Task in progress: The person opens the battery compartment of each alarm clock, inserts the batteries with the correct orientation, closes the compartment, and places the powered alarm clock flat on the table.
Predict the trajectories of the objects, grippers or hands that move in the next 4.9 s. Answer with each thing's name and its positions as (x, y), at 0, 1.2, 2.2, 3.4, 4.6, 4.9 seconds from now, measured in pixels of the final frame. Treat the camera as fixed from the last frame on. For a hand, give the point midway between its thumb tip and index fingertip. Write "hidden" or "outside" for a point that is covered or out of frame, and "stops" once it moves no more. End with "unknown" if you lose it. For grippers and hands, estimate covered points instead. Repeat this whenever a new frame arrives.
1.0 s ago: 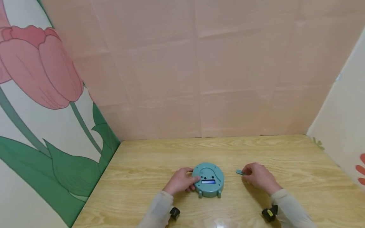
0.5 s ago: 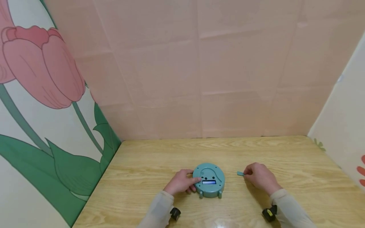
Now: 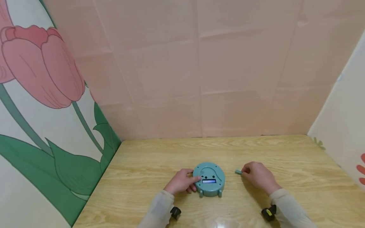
small teal battery cover: (239, 172) (218, 178) (207, 182) stops
right hand: (249, 175) (224, 179) (215, 183) stops

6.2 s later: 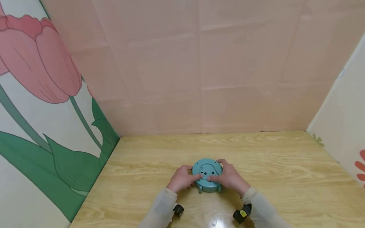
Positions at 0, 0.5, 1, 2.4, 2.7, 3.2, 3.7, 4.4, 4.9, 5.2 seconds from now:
left hand: (207, 174) (207, 174) (207, 173) (202, 170) (201, 171) (203, 171) (204, 172) (204, 170) (204, 169) (205, 167)
right hand: (219, 170) (220, 170) (221, 169) (227, 171) (230, 168) (230, 168) (230, 168) (231, 166) (228, 165) (228, 164)

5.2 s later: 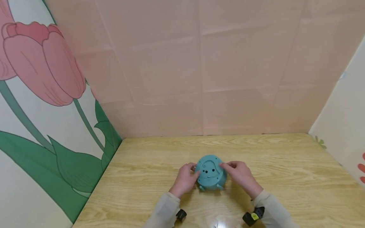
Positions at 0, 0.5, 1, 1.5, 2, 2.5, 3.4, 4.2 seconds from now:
left hand: (206, 168) (208, 163) (219, 169) (217, 169) (214, 168) (211, 168) (208, 163) (204, 163)
right hand: (229, 165) (227, 165) (221, 164) (221, 159) (221, 158) (226, 163) (225, 163) (227, 159)

